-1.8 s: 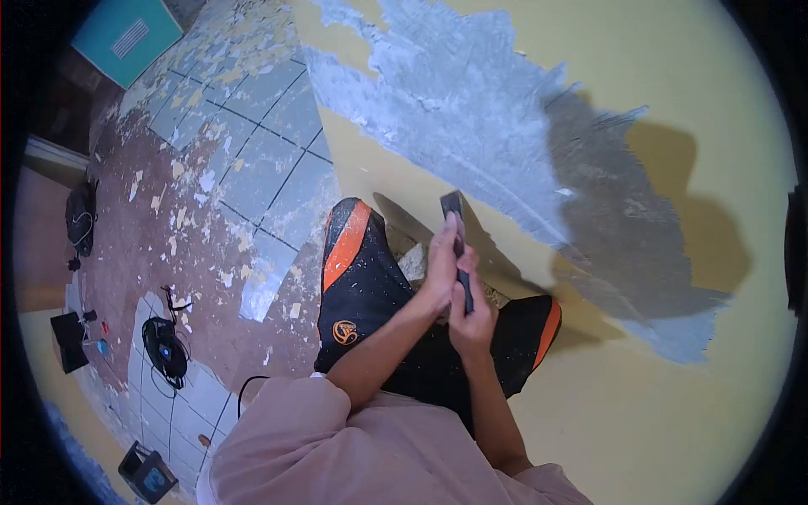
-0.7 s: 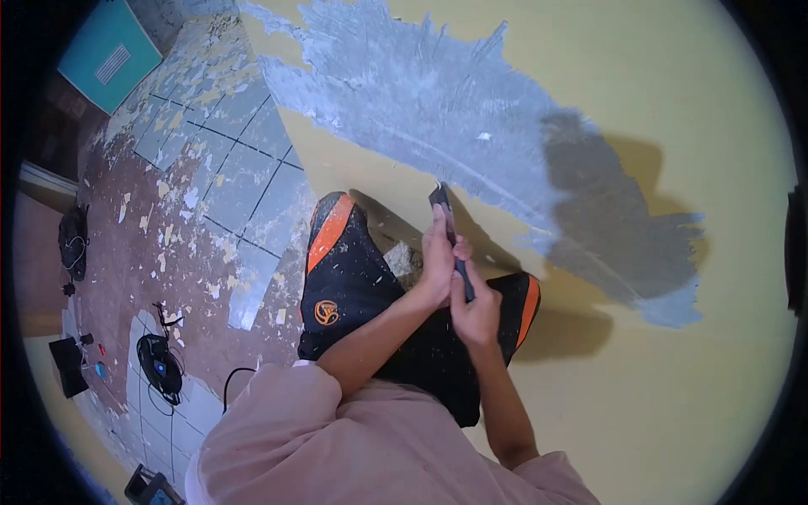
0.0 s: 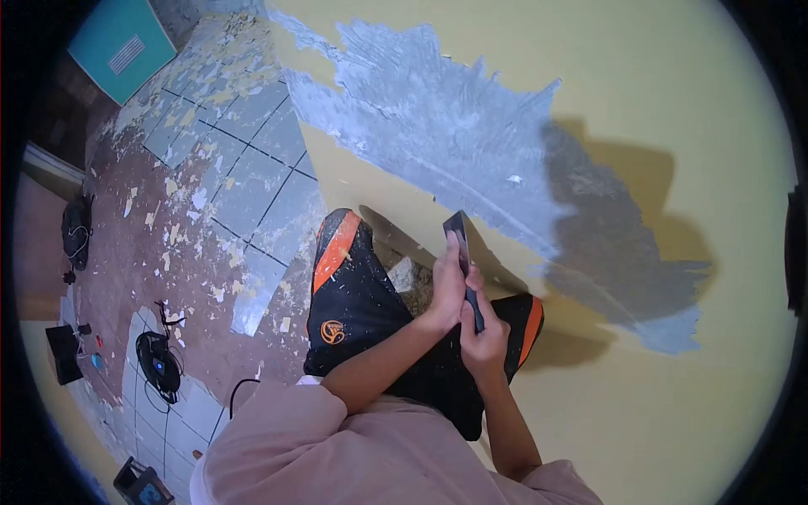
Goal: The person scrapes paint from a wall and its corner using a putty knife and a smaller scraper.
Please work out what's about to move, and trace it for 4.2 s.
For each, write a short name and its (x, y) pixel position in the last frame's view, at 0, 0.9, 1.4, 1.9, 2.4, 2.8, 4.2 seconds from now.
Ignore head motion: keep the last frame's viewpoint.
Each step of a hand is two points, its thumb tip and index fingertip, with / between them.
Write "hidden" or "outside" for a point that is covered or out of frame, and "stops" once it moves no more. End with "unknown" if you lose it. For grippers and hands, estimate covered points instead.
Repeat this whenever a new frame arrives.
metal putty knife with dark handle: (465, 263) (395, 215) (439, 257) (427, 245) (413, 231) (410, 228) (488, 268)
left hand: (444, 228)/(463, 250) (381, 191)/(398, 213) (420, 229)/(438, 246) (414, 211)/(427, 238) (404, 201)/(415, 226) (396, 197)/(408, 223) (468, 242)/(489, 263)
right hand: (464, 297)/(472, 273) (399, 260)/(411, 236) (443, 300)/(450, 290) (431, 278)/(435, 266) (418, 271)/(422, 262) (408, 268)/(417, 259) (505, 306)/(505, 296)

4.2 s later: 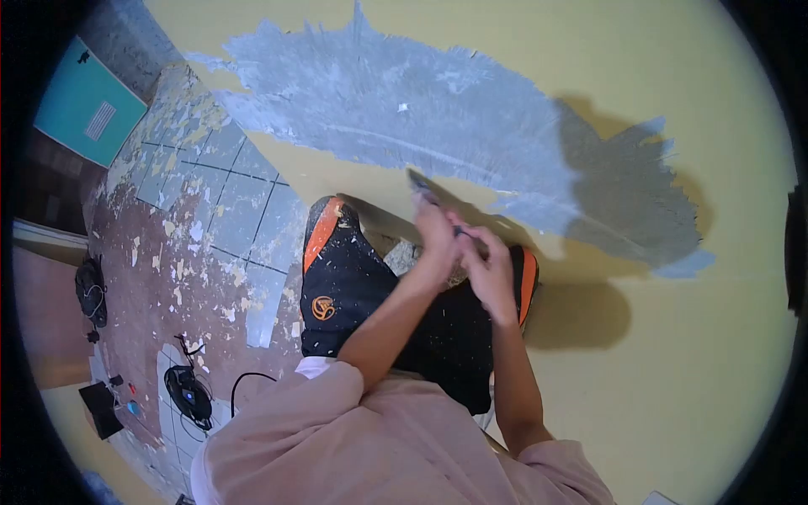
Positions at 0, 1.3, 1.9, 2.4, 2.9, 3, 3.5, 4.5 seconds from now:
metal putty knife with dark handle: (443, 213) (444, 225) (449, 240) (552, 254) (516, 227) (510, 218) (517, 239) (480, 213)
left hand: (420, 195)/(446, 210) (424, 198)/(444, 210) (430, 208)/(435, 213) (488, 236)/(499, 238) (503, 224)/(519, 236) (510, 212)/(527, 221) (532, 224)/(543, 240) (496, 234)/(499, 230)
right hand: (467, 246)/(467, 237) (455, 253)/(453, 246) (462, 268)/(464, 254) (634, 302)/(599, 323) (538, 251)/(525, 265) (538, 239)/(530, 250) (517, 309)/(519, 324) (445, 286)/(468, 292)

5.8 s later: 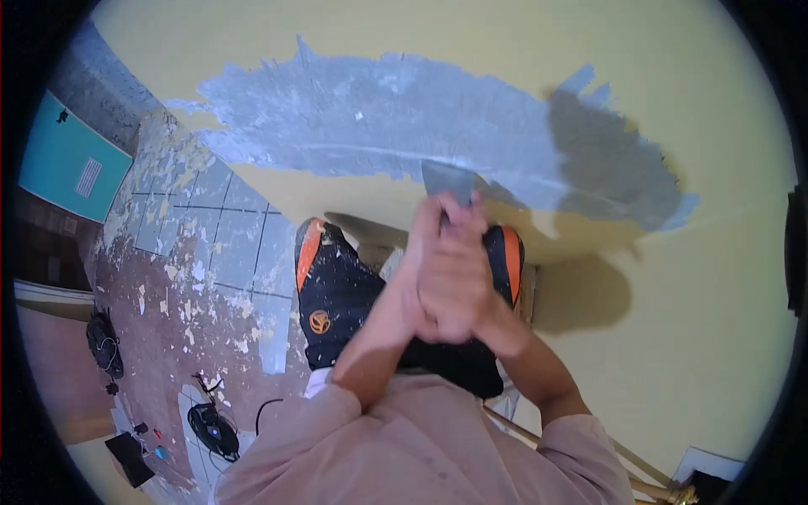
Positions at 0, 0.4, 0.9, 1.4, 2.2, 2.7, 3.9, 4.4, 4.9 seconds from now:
metal putty knife with dark handle: (448, 206) (449, 208) (457, 206) (465, 212) (451, 209) (438, 206) (386, 193) (366, 192) (364, 196)
left hand: (454, 212)/(462, 216) (453, 209)/(463, 210) (462, 208)/(476, 211) (475, 215)/(485, 211) (460, 206)/(472, 200) (438, 189)/(457, 195) (384, 216)/(395, 201) (365, 201)/(395, 196) (363, 219)/(370, 198)
right hand: (409, 288)/(434, 292) (412, 276)/(439, 286) (429, 268)/(454, 280) (431, 280)/(454, 285) (425, 287)/(451, 294) (398, 292)/(429, 299) (341, 270)/(367, 278) (326, 258)/(349, 267) (322, 238)/(341, 247)

